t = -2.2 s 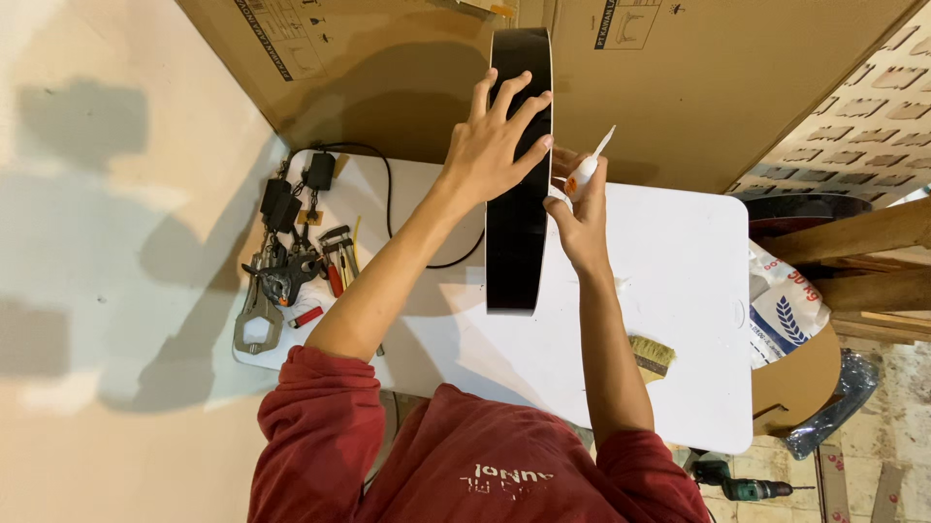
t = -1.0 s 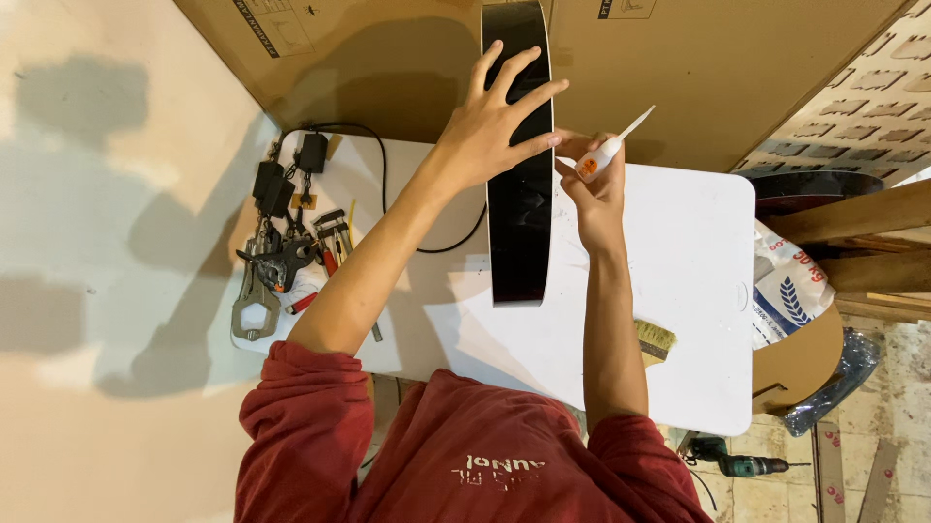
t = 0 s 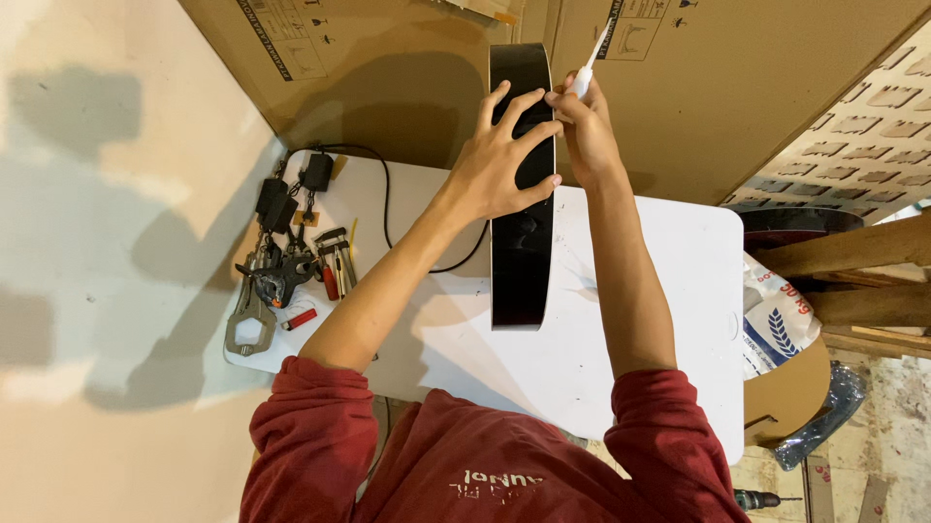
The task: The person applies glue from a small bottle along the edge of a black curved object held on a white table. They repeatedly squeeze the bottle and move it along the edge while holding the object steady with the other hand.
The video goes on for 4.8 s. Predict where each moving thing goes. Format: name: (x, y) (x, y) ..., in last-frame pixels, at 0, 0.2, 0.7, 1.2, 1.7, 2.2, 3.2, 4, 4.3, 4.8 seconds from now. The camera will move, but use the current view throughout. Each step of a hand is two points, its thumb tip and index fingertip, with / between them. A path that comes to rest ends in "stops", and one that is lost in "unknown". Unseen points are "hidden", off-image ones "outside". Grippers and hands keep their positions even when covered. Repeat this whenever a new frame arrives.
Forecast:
black round frame with white edges: (521, 189) (522, 191) (523, 190) (524, 208) (528, 245) (530, 233) (525, 216) (521, 201) stops
small white glue bottle: (579, 86) (579, 86) (593, 79) (586, 119) (630, 293) (630, 293) (588, 178) (586, 171) (584, 174) (588, 162)
left hand: (558, 177)/(562, 130) (558, 186)/(561, 133) (575, 189)/(553, 104) (562, 183)/(552, 131) (568, 258)/(578, 195) (566, 298)/(578, 247) (545, 219)/(546, 157) (543, 173)/(540, 119) stops
right hand: (551, 96)/(566, 89) (552, 94)/(565, 87) (567, 90)/(579, 76) (552, 142)/(570, 116) (517, 393)/(554, 361) (573, 359)/(564, 321) (557, 189)/(575, 172) (549, 197)/(566, 167) (554, 194)/(566, 171) (553, 192)/(573, 164)

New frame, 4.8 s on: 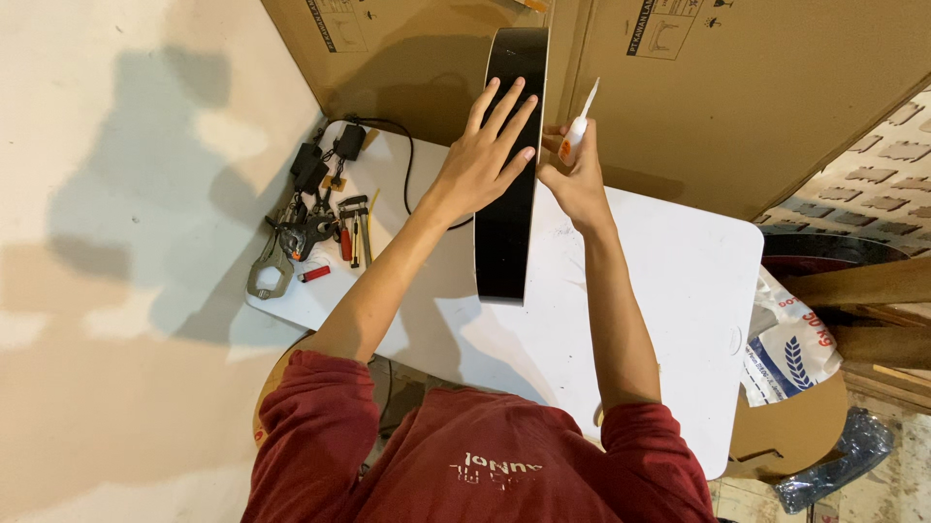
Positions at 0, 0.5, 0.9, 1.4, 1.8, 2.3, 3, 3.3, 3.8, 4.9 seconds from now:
black round frame with white edges: (509, 169) (516, 168) (518, 167) (513, 162) (513, 160) (515, 159) (511, 158) (512, 155) (521, 153) (521, 151)
small white glue bottle: (573, 138) (582, 141) (582, 153) (572, 162) (578, 157) (574, 153) (583, 150) (571, 144) (585, 143) (580, 131)
left hand: (530, 148)/(535, 98) (539, 155)/(541, 104) (542, 155)/(540, 105) (537, 149)/(547, 119) (532, 154)/(548, 117) (532, 149)/(547, 120) (527, 147)/(543, 132) (525, 142)/(545, 131) (535, 133)/(557, 110) (528, 133)/(551, 124)
right hand: (541, 166)/(561, 140) (545, 167)/(568, 140) (545, 166)/(568, 155) (537, 169)/(558, 163) (543, 164)/(566, 152) (536, 169)/(564, 147) (549, 164)/(567, 149) (543, 163)/(558, 149) (544, 159)/(572, 139) (547, 143)/(566, 136)

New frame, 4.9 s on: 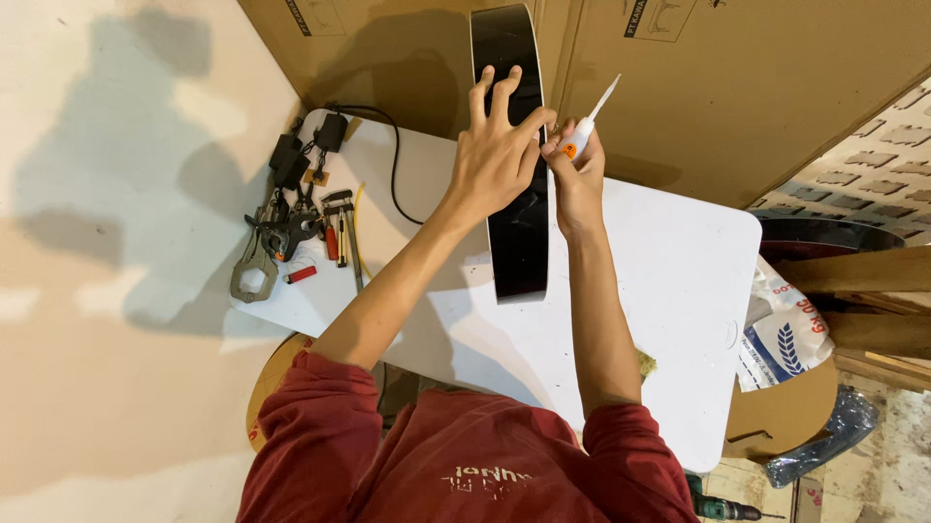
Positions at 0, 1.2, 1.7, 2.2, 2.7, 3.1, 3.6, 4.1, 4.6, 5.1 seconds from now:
small white glue bottle: (579, 137) (573, 74) (591, 70) (571, 82) stops
left hand: (523, 138)/(548, 129) (528, 146)/(547, 136) (526, 146)/(549, 135) (530, 149)/(545, 141) (524, 147)/(546, 134) (525, 148)/(546, 139) (524, 145)/(545, 135) (524, 144)/(547, 136) (527, 145)/(549, 135) (528, 143)/(547, 106)
right hand: (544, 148)/(564, 140) (542, 84)/(558, 80) (577, 70)/(573, 76) (540, 102)/(558, 81) (543, 106)/(560, 80) (543, 104)/(560, 81) (544, 105)/(563, 79) (543, 110)/(559, 83) (543, 107)/(559, 79) (542, 95)/(558, 86)

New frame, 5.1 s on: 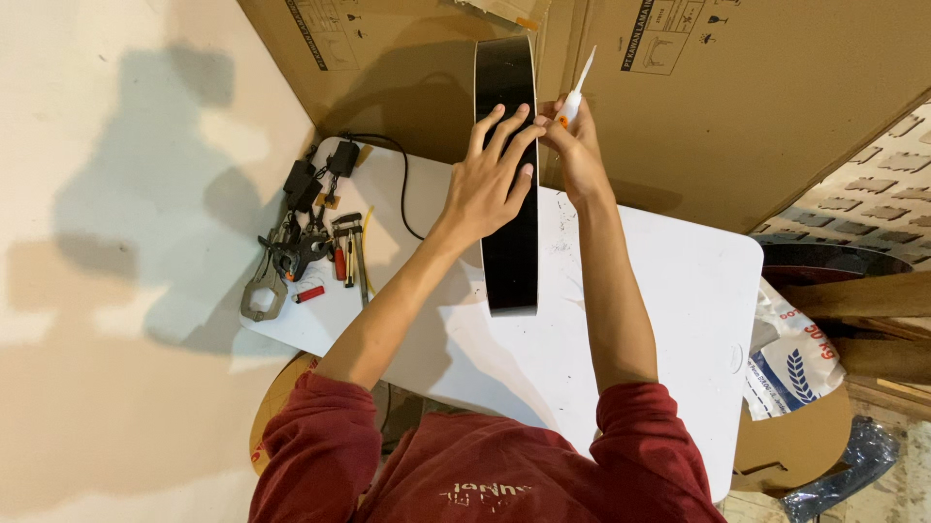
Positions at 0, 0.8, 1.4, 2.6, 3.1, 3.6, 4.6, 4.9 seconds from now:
small white glue bottle: (569, 109) (570, 145) (576, 157) (579, 159) (578, 156) (568, 105) (566, 107) (576, 146)
left hand: (526, 168)/(544, 133) (549, 207)/(531, 117) (541, 231)/(532, 117) (549, 230)/(534, 117) (547, 227)/(547, 151) stops
right hand: (540, 124)/(555, 115) (538, 160)/(559, 142) (542, 178)/(561, 157) (547, 181)/(567, 155) (546, 175)/(566, 148) (539, 117)/(553, 104) (545, 135)/(555, 110) (550, 172)/(565, 140)

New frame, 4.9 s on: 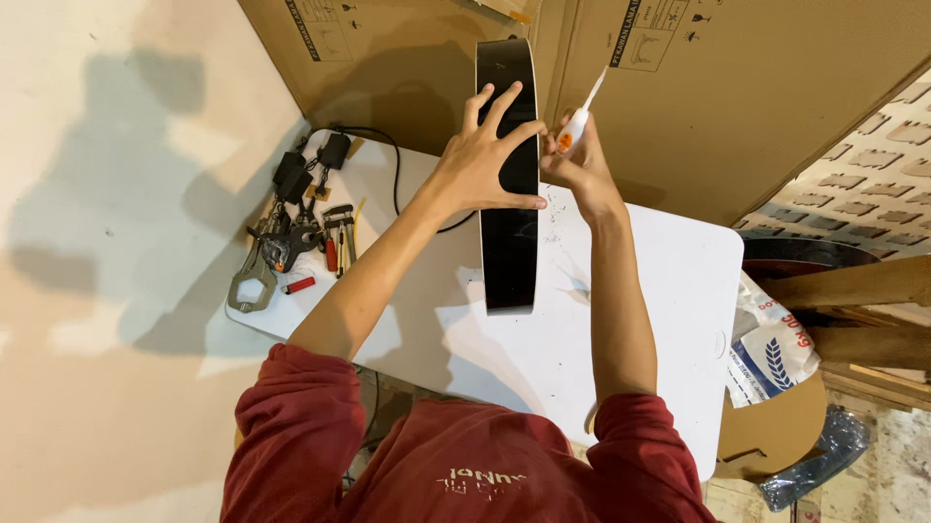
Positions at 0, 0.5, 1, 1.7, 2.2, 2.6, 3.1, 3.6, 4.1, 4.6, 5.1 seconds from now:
small white glue bottle: (573, 129) (564, 133) (565, 134) (564, 137) (566, 138) (563, 140) (566, 141) (565, 139) (580, 112) (564, 87) (563, 89)
right hand: (548, 155)/(563, 124) (536, 158)/(554, 136) (538, 166)/(554, 132) (533, 161)/(552, 137) (531, 163)/(553, 133) (532, 161)/(554, 135) (535, 162)/(557, 137) (536, 162)/(554, 139) (551, 123)/(568, 115) (535, 104)/(551, 85) (535, 110)/(552, 88)

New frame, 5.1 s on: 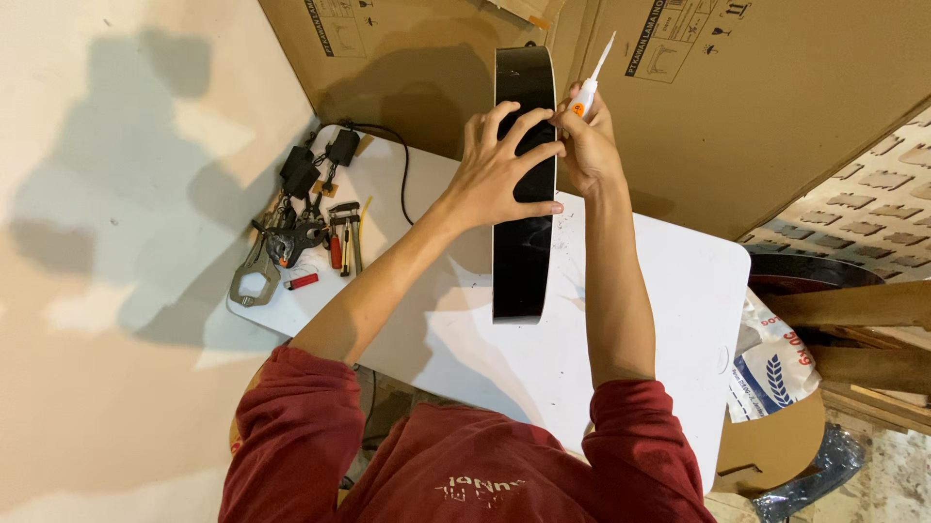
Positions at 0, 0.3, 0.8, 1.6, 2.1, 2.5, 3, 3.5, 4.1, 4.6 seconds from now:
black round frame with white edges: (524, 186) (525, 185) (524, 184) (523, 183) (523, 183) (524, 185) (526, 185) (523, 197) (523, 215) (526, 213)
small white glue bottle: (583, 97) (585, 98) (582, 96) (583, 96) (596, 113) (583, 82) (586, 84) (588, 142) (588, 197) (594, 196)
left hand: (564, 208)/(562, 151) (564, 206)/(565, 148) (561, 202)/(556, 168) (563, 201)/(553, 170) (563, 200)/(554, 171) (563, 203)/(555, 172) (561, 207)/(556, 174) (558, 248)/(568, 169) (552, 275)/(553, 188) (555, 269)/(556, 179)
right hand: (553, 118)/(572, 96) (555, 116)/(572, 95) (553, 111)/(569, 94) (553, 113)/(568, 97) (570, 127)/(582, 110) (554, 98)/(571, 86) (556, 99)/(574, 83) (558, 149)/(572, 139) (550, 221)/(582, 187) (551, 227)/(583, 189)

